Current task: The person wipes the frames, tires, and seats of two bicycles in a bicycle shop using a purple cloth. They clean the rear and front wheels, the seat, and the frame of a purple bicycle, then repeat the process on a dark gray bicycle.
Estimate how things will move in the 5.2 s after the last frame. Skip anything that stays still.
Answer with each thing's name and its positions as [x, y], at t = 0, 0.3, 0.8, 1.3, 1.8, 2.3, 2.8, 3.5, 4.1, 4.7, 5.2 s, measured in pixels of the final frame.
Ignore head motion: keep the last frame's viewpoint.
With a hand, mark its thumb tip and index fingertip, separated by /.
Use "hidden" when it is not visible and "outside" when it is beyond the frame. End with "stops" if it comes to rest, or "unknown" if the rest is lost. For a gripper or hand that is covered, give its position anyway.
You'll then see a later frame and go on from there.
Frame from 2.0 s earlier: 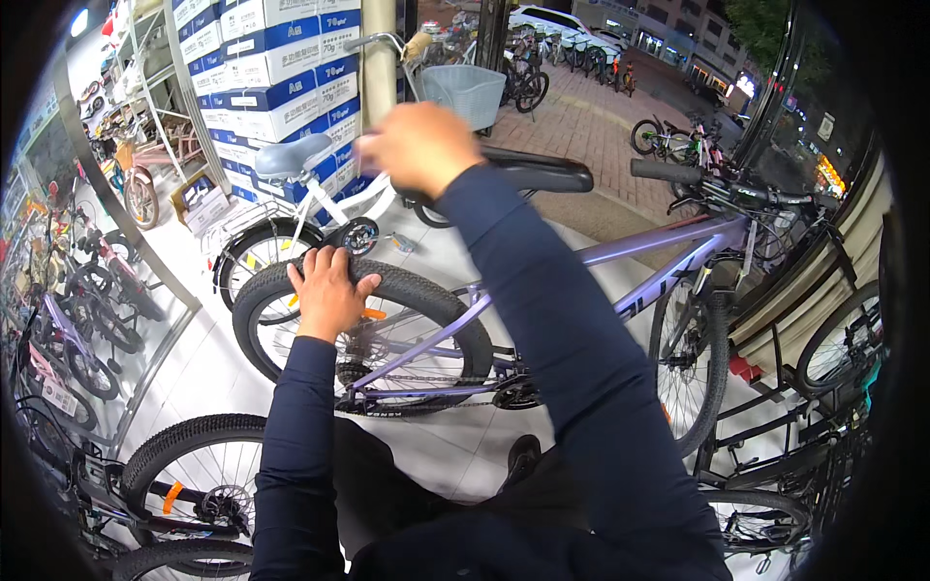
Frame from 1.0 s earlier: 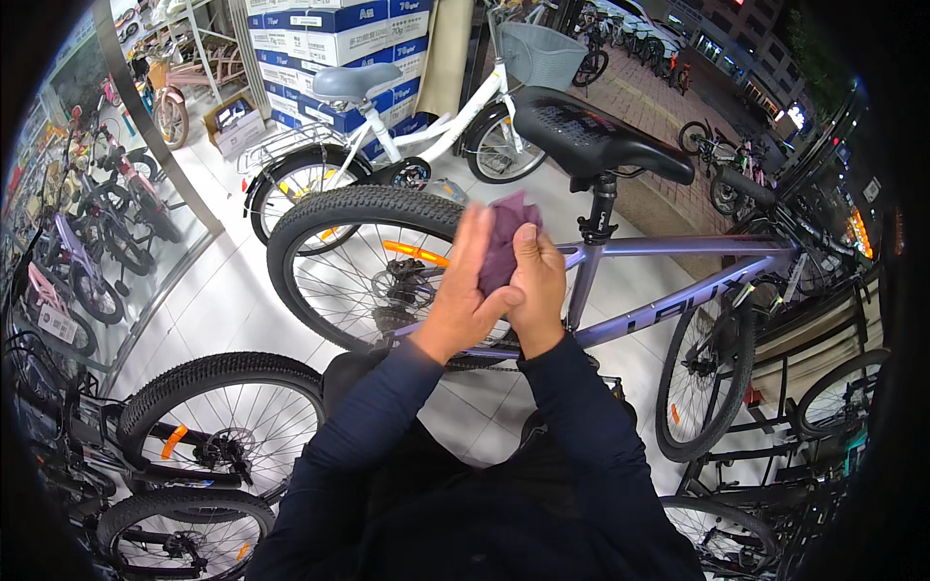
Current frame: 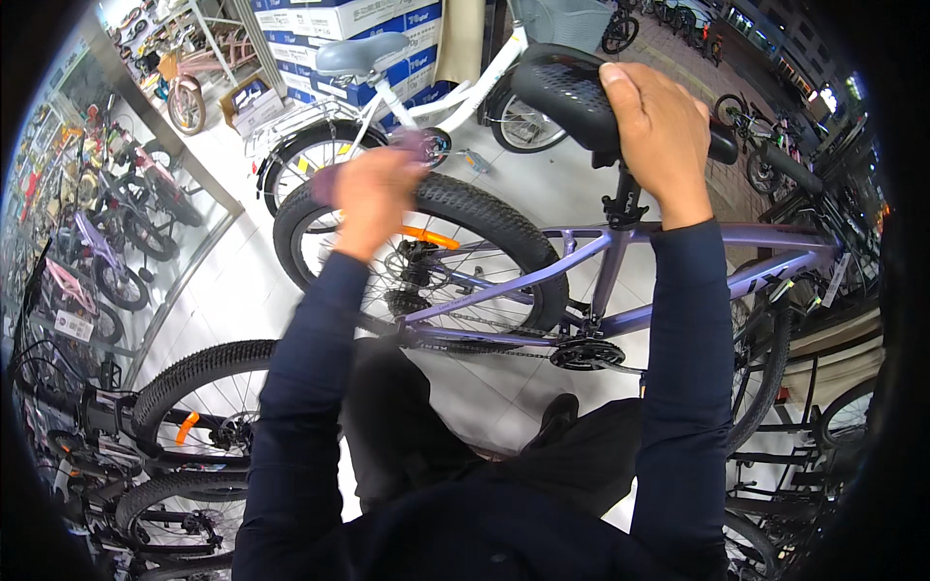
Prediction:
purple cloth: [369, 166] [482, 196] [439, 153] [453, 169] [503, 189] [351, 151] [518, 215] [404, 160] [399, 159] [501, 205] [308, 173]
left hand: [415, 174]/[406, 168] [504, 223]/[497, 219] [451, 166]/[453, 163] [464, 186]/[461, 182] [531, 235]/[528, 229] [367, 145]/[364, 151] [558, 265]/[556, 253] [435, 173]/[434, 169] [415, 168]/[410, 166] [535, 258]/[538, 246] [309, 173]/[311, 171]

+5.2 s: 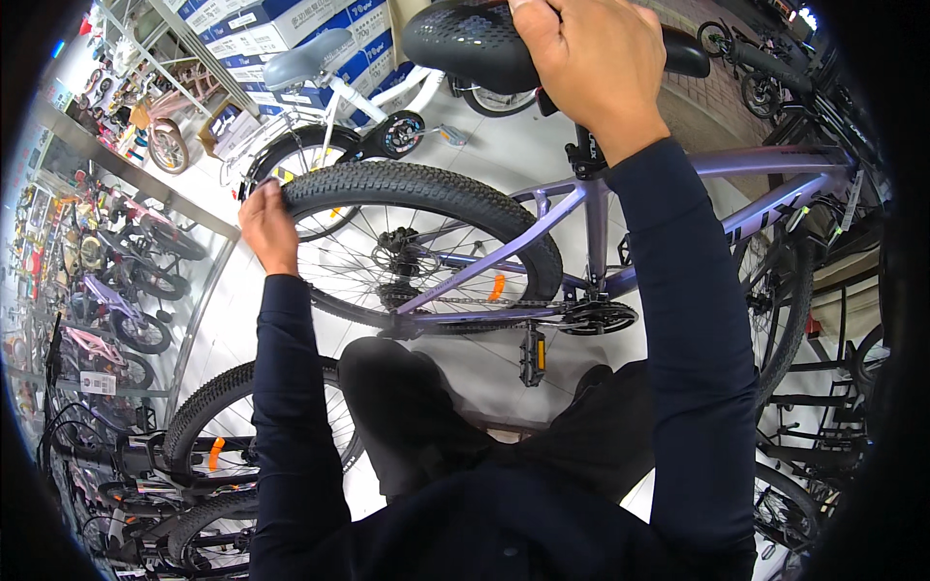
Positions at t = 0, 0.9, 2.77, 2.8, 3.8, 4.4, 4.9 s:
purple cloth: [270, 189] [269, 178] [474, 252] [461, 261] [516, 318] [516, 240] [526, 244]
left hand: [270, 188]/[273, 186] [267, 171]/[277, 175] [472, 257]/[479, 251] [452, 249]/[465, 247] [527, 330]/[516, 300] [519, 258]/[496, 239] [525, 269]/[497, 234]
right hand: outside/[553, 26] outside/[544, 22] [556, 9]/[567, 24] [558, 10]/[568, 24] [519, 316]/[518, 294] [577, 282]/[583, 273] [563, 255]/[582, 228]

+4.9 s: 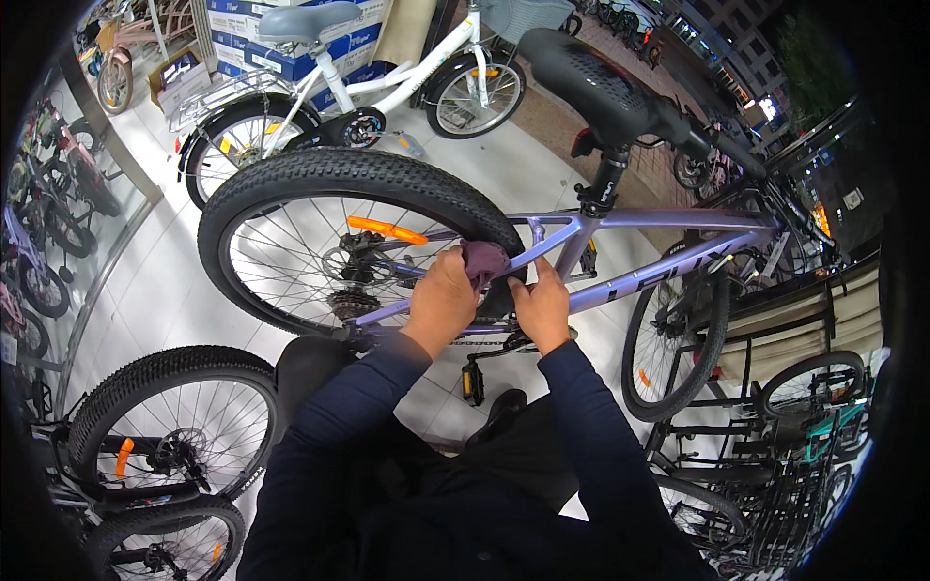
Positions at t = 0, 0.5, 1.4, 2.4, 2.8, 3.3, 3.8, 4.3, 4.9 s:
purple mountain bicycle: [577, 240] [579, 239] [578, 239] [585, 236] [582, 236] [588, 225] [581, 221] [579, 224] [577, 228]
left hand: [478, 287]/[460, 248] [483, 286]/[471, 249] [483, 283]/[479, 254] [481, 286]/[471, 259] [481, 285]/[474, 262] [477, 272]/[474, 248] stops
right hand: [515, 279]/[534, 258] [478, 227]/[492, 192] [443, 212]/[457, 160] [469, 221]/[477, 184] [455, 213]/[467, 173] [486, 208]/[503, 179] [515, 195]/[530, 182] [471, 201]/[480, 181] [543, 284]/[551, 273]

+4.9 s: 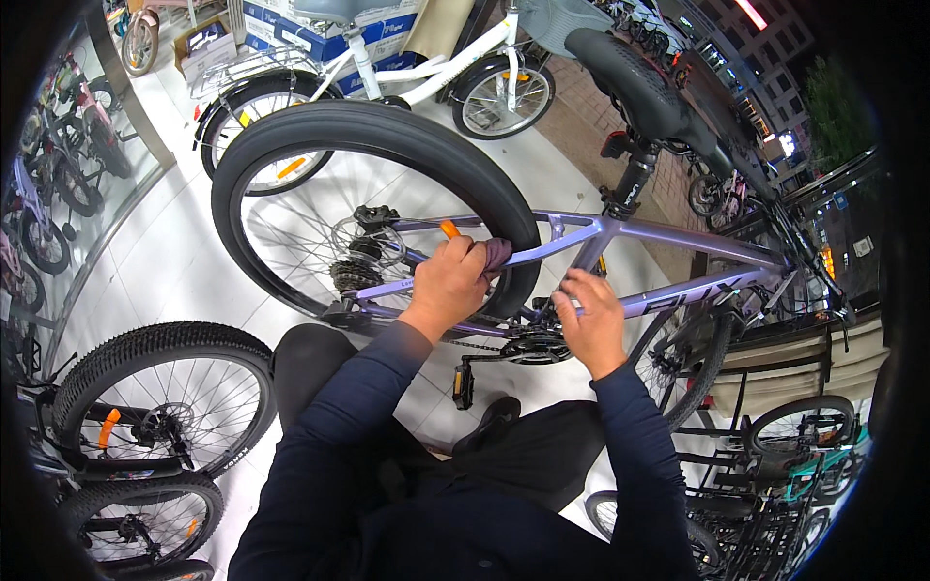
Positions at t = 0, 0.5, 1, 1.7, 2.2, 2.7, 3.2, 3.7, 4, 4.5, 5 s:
purple cloth: [496, 253] [494, 256] [493, 258] [481, 264] [462, 360] [389, 334] [672, 229] [767, 264] [760, 263] [612, 290] [589, 326]
purple mountain bicycle: [596, 244] [596, 245] [597, 246] [586, 250] [584, 246] [584, 246] [570, 248] [548, 243] [548, 240] [549, 238] [558, 243]
left hand: [487, 272]/[486, 252] [487, 274]/[485, 253] [487, 276]/[483, 256] [480, 286]/[484, 259] [461, 360]/[477, 384] [427, 343]/[402, 324] [440, 284]/[426, 260] [432, 280]/[418, 277] [429, 278]/[414, 278] [428, 279]/[414, 276] [434, 282]/[420, 278]
right hand: [558, 296]/[566, 286] [531, 340]/[535, 331] [513, 374]/[517, 369] [510, 387]/[513, 386] [463, 377]/[468, 359] [396, 352]/[399, 342] [651, 251]/[667, 237] [768, 266]/[769, 263] [745, 282]/[749, 273] [601, 317]/[602, 297] [581, 342]/[577, 339]

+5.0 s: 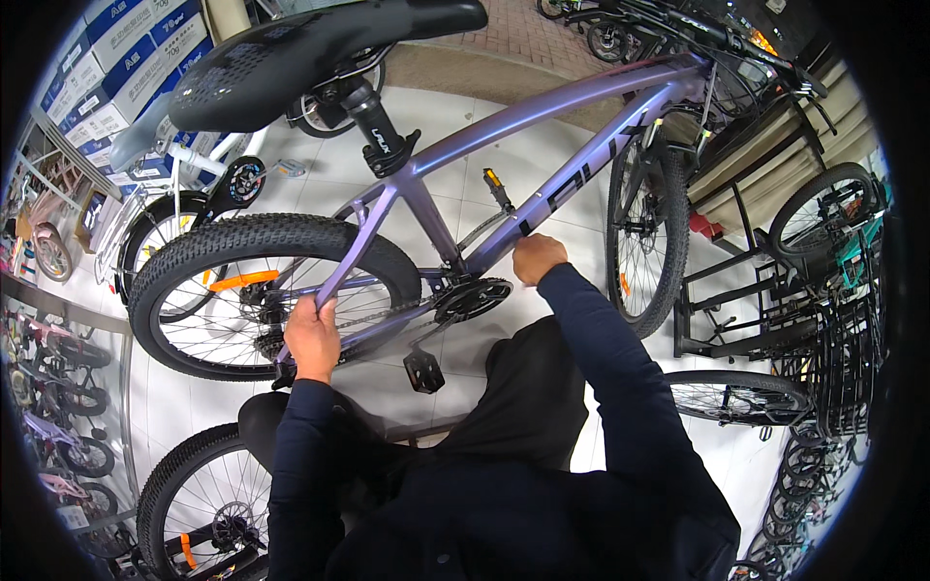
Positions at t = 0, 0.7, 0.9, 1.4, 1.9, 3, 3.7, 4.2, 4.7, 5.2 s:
purple cloth: [523, 240] [450, 208] [458, 220] [384, 126] [389, 164] [377, 122] [382, 125] [424, 138] [415, 147] [432, 148]
left hand: [331, 301]/[319, 305] [335, 301]/[323, 306] [337, 300]/[325, 307] [340, 298]/[327, 304] [344, 296]/[329, 303] [344, 297]/[329, 302] [343, 298]/[327, 305] [345, 236]/[317, 213] [362, 124]/[369, 122] [361, 111]/[370, 103]
right hand: [522, 260]/[520, 259] [456, 219]/[446, 205] [449, 219]/[438, 211] [380, 156]/[391, 113] [363, 189]/[367, 169] [356, 133]/[382, 93] [369, 132]/[384, 102] [385, 94]/[390, 82] [374, 112]/[386, 100] [378, 113]/[393, 98]

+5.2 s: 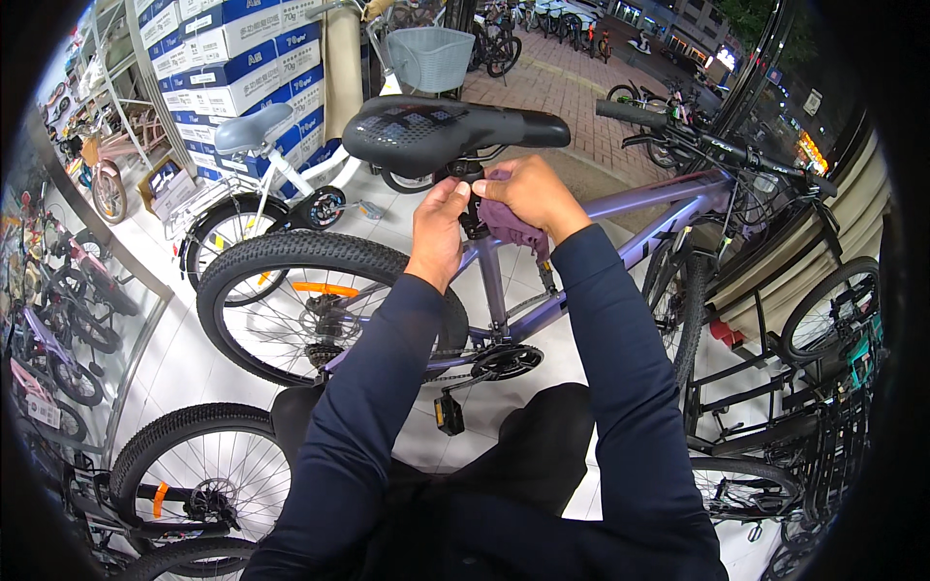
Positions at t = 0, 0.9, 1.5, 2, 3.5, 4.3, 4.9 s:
purple cloth: [510, 225] [508, 232] [510, 227] [513, 224] [500, 237] [575, 250] [704, 208]
purple mountain bicycle: [487, 260] [489, 263] [488, 263] [488, 264] [483, 268] [478, 266] [451, 265]
left hand: [463, 183]/[469, 178] [464, 200]/[466, 189] [442, 180]/[433, 168] [453, 178]/[458, 168] [459, 187]/[457, 193] [374, 288]/[371, 280] [373, 330]/[360, 335]
right hand: [477, 188]/[487, 179] [488, 196]/[488, 189] [479, 184]/[482, 173] [472, 182]/[476, 174] [472, 189]/[474, 174] [589, 201]/[575, 204] [631, 138]/[640, 129]

